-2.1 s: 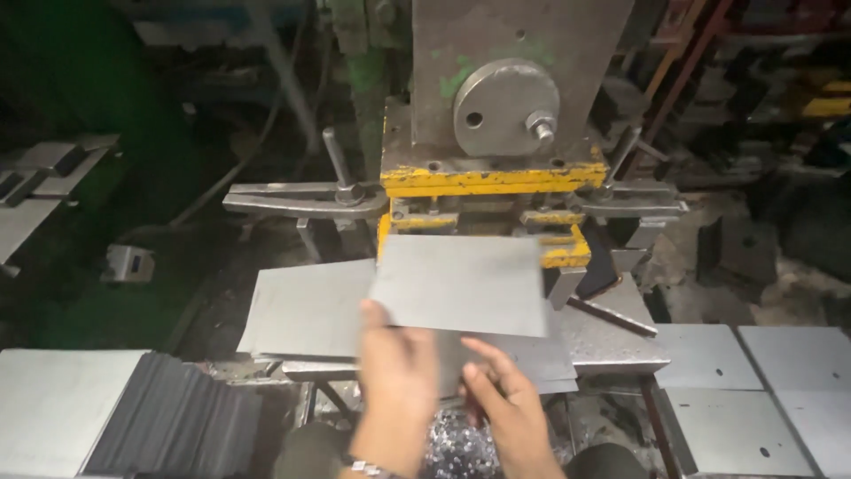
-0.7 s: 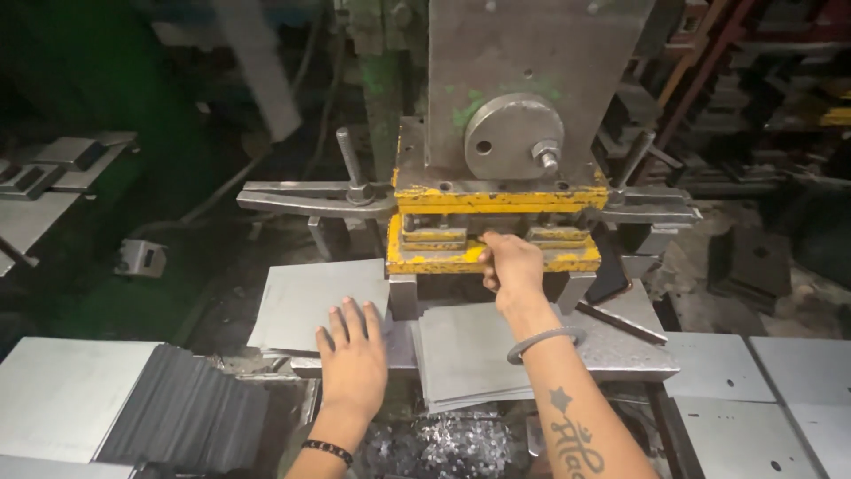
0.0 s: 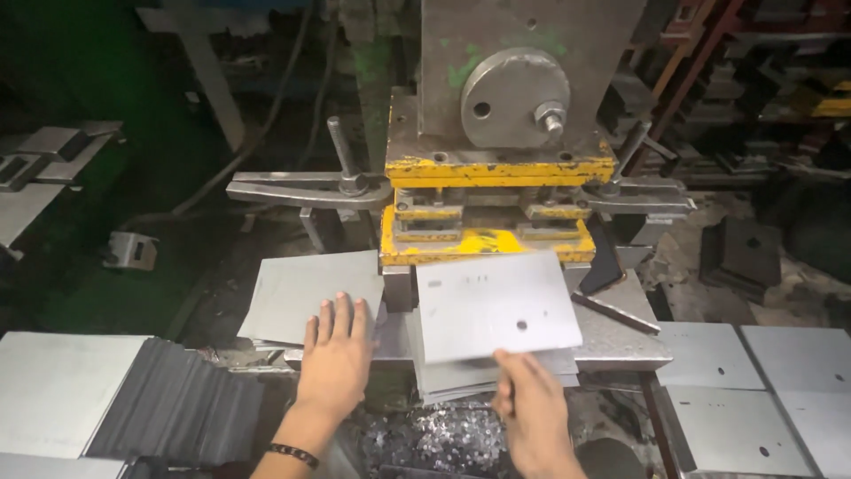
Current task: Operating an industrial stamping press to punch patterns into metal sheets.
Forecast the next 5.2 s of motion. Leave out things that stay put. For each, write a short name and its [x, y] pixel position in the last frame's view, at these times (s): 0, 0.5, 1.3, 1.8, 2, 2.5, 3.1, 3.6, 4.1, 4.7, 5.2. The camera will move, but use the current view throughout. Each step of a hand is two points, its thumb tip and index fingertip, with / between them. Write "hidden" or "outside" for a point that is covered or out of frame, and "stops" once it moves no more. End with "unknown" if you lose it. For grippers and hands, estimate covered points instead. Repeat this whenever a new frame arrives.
grey metal sheet: [495, 306] [487, 337] [479, 334] [475, 328] [467, 329] [467, 329] [467, 329] [467, 329] [467, 329] [467, 329] hidden
grey metal sheet: [312, 295] [312, 295] [312, 295] [312, 295] [304, 300] [404, 299] [486, 230] [479, 230] [477, 228] [472, 227] [486, 333]
grey metal sheet: hidden hidden hidden hidden hidden [300, 302] [300, 302] [300, 302] [309, 304] [298, 322] [299, 324]
left hand: [372, 341]/[353, 299] [369, 346]/[354, 300] [366, 346]/[352, 300] [364, 342]/[347, 302] [356, 343]/[337, 304] [308, 306]/[347, 288] [374, 282]/[399, 277] [384, 319]/[352, 281] [349, 362]/[342, 319] [336, 383]/[339, 349] [344, 382]/[340, 349]
right hand: [505, 352]/[509, 366] [500, 376]/[477, 393] [489, 335]/[468, 328] [484, 330]/[460, 327] [491, 347]/[469, 348] [424, 406]/[407, 386] [477, 235]/[473, 237] [484, 223]/[479, 225] [483, 224]/[476, 228] [485, 221]/[481, 224] [495, 372]/[486, 379]

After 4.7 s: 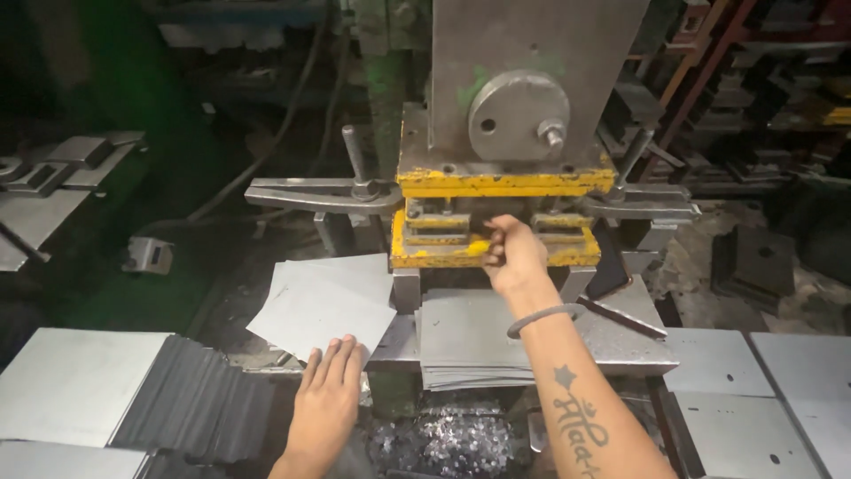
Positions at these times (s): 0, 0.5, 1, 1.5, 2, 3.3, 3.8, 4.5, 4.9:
grey metal sheet: [484, 230] [497, 334] [498, 333] [498, 333] [498, 333] [498, 333] [498, 333] hidden hidden
grey metal sheet: [320, 314] [321, 315] [342, 278] [344, 277] [449, 318] [489, 237] [491, 230] [503, 338] [494, 339]
grey metal sheet: [356, 271] [356, 271] [356, 271] [356, 271] [356, 271] [356, 271] [328, 307] [314, 277] [497, 304]
left hand: [350, 379]/[354, 347] [359, 378]/[354, 346] [282, 306]/[297, 298] [262, 314]/[281, 299] [369, 357]/[391, 344] [393, 343]/[366, 287] [368, 360]/[360, 314] [293, 268]/[293, 264] [410, 296]/[434, 288]
right hand: [497, 224]/[493, 227] [505, 372]/[497, 379] [476, 386]/[464, 389] [481, 397]/[466, 396] [475, 381]/[463, 372] [498, 229]/[490, 238] [515, 222]/[512, 217] [518, 382]/[513, 405] [482, 367]/[468, 358]

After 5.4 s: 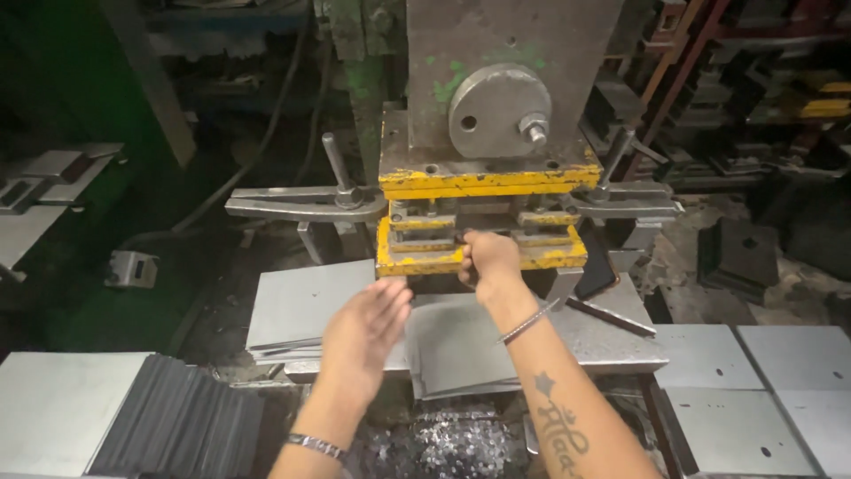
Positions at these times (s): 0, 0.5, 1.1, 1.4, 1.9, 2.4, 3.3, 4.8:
grey metal sheet: [476, 239] [465, 240] [465, 237] [476, 253] [480, 339] [476, 339] [469, 339] hidden
grey metal sheet: [310, 305] [310, 305] [301, 330] [293, 333] [275, 321] [461, 303] [464, 234] [482, 346]
long thin metal strip: hidden hidden hidden [358, 313] [358, 313] [358, 313] [352, 301] [309, 283]
left hand: [370, 289]/[386, 283] [382, 318]/[344, 283] [365, 366]/[344, 326] [363, 361]/[344, 321] [292, 318]/[301, 302] [384, 312]/[399, 301] [350, 317]/[352, 298] [307, 314]/[302, 307]
right hand: [465, 234]/[462, 237] [473, 232]/[468, 240] [476, 228]/[478, 228] [483, 270]/[480, 278] [497, 376]/[489, 391] [454, 384]/[444, 367] [471, 230]/[467, 235] [498, 395]/[497, 417]

